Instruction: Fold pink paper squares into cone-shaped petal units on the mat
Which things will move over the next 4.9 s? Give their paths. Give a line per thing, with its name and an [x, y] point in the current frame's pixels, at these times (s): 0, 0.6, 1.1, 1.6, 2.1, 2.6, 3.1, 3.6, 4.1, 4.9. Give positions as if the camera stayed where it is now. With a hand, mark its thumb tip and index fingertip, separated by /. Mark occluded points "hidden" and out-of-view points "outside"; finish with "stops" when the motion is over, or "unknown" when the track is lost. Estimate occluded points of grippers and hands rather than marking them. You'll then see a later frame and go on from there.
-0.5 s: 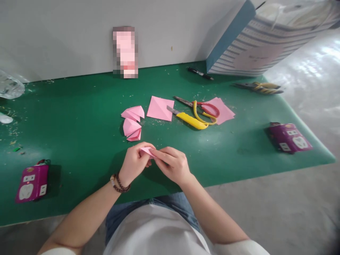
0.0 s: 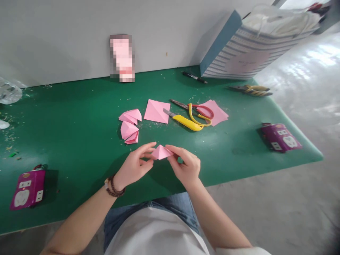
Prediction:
folded pink paper petal unit: [161, 152] [157, 154] [155, 162] [157, 165] [156, 168] [156, 158] [159, 160] [154, 153] [138, 130] [136, 141]
left hand: [155, 160]/[156, 142] [155, 158]/[152, 138] [157, 161]/[152, 154] [157, 164]/[150, 160] [157, 165]/[151, 162] [156, 163]/[151, 158] [155, 156]/[154, 148] [149, 148]/[149, 142] [125, 134]/[125, 129] [129, 140]/[123, 142]
right hand: [169, 152]/[163, 149] [168, 153]/[166, 144] [160, 166]/[160, 158] [160, 165]/[160, 160] [157, 163]/[156, 160] [162, 158]/[159, 146] [165, 155]/[161, 142] [164, 153]/[163, 144] [147, 130]/[147, 128] [147, 141]/[144, 138]

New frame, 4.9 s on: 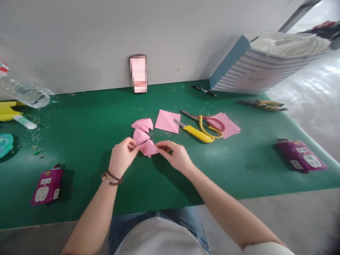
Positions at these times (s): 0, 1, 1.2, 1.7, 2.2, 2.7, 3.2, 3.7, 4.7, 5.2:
folded pink paper petal unit: [148, 148] [147, 147] [148, 148] [148, 144] [146, 141] stops
pink paper square sheet: [168, 121] [168, 121] [168, 121] [168, 120] [170, 119] [165, 179] [164, 174] [164, 168] [167, 166] [167, 164]
left hand: [141, 147]/[136, 148] [140, 145]/[138, 147] [143, 146]/[142, 149] [147, 153]/[145, 154] [148, 149]/[146, 151] [149, 178]/[161, 173] [154, 184]/[156, 185] [152, 171]/[153, 170] [157, 166]/[165, 161] [161, 175]/[168, 170]
right hand: [158, 149]/[155, 146] [160, 137]/[160, 130] [171, 129]/[167, 128] [172, 126]/[171, 129] [179, 120]/[177, 120] [180, 179]/[176, 182] [175, 182]/[173, 181] [173, 175]/[173, 167] [176, 166]/[173, 168] [176, 167]/[172, 166]

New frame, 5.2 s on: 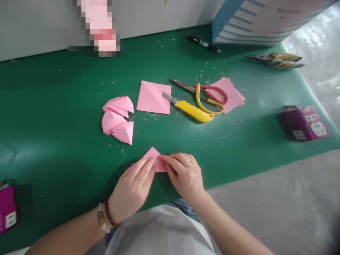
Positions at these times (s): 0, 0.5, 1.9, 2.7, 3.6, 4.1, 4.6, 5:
pink paper square sheet: [155, 160] [154, 160] [158, 166] [157, 165] [151, 161] stops
left hand: [147, 174]/[156, 166] [151, 180]/[156, 166] [146, 167]/[155, 164] [146, 166]/[156, 163] [145, 164]/[156, 162] [142, 163]/[156, 163] [143, 164]/[155, 163] [146, 169]/[156, 161]
right hand: [166, 159]/[161, 158] [165, 159]/[161, 159] [154, 204]/[150, 206] [191, 190]/[190, 187] [162, 160]/[161, 156] [144, 172]/[148, 168] [136, 184]/[147, 169] [161, 159]/[165, 152]

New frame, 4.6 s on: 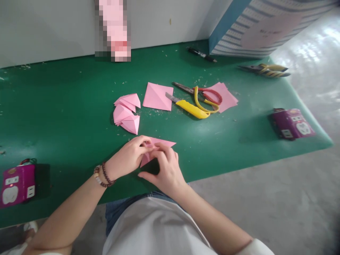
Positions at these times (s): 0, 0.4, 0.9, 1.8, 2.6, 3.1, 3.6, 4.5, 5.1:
pink paper square sheet: [154, 147] [155, 147] [153, 152] [160, 157] [158, 149] [158, 149] [158, 149] [162, 149] [161, 149]
left hand: [148, 149]/[158, 150] [149, 155]/[158, 148] [148, 153]/[155, 137] [144, 159]/[148, 164] [145, 151]/[158, 147] [148, 154]/[159, 148] [148, 152]/[158, 148] [153, 153]/[159, 149] [155, 154]/[158, 150]
right hand: [141, 168]/[150, 155] [163, 148]/[166, 142] [166, 153]/[168, 156] [174, 163]/[167, 161] [168, 146]/[162, 146] [168, 146]/[162, 146] [167, 146]/[162, 145] [166, 176]/[161, 161] [165, 179]/[165, 171]

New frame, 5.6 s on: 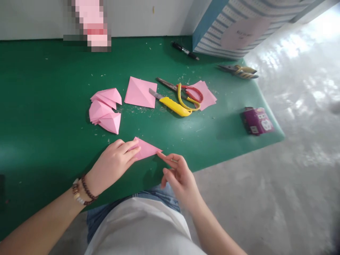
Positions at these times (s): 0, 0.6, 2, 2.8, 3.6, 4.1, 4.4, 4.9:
pink paper square sheet: [144, 149] [142, 150] [137, 152] [139, 151] [140, 153] [142, 152] [140, 157] [139, 156]
left hand: [136, 155]/[141, 149] [131, 153]/[143, 149] [131, 153]/[143, 148] [128, 151]/[139, 146] [126, 158]/[141, 148] [128, 154]/[139, 150] [128, 161]/[133, 160] [132, 166]/[130, 168]
right hand: [165, 167]/[166, 162] [155, 151]/[152, 153] [147, 149]/[145, 151] [119, 169]/[123, 175] [152, 155]/[156, 147] [149, 162]/[151, 160] [152, 168]/[148, 163] [152, 163]/[147, 159]

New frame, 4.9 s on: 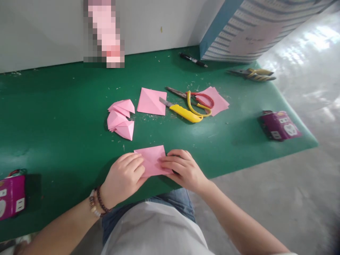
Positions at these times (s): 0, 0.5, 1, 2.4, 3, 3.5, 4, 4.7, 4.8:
pink paper square sheet: [151, 161] [151, 155] [151, 154] [151, 155] stops
left hand: [145, 170]/[144, 172] [143, 161]/[149, 158] [145, 166]/[152, 160] [144, 163]/[153, 158] [145, 163]/[150, 158] [145, 163]/[151, 159] [144, 163]/[152, 160] [137, 160]/[154, 154] [136, 159]/[154, 151]
right hand: [164, 168]/[160, 165] [161, 150]/[157, 151] [160, 150]/[155, 151] [161, 150]/[156, 151] [160, 186]/[157, 181] [151, 196]/[150, 185] [160, 189]/[159, 178] [166, 165]/[164, 166] [158, 160]/[158, 163]

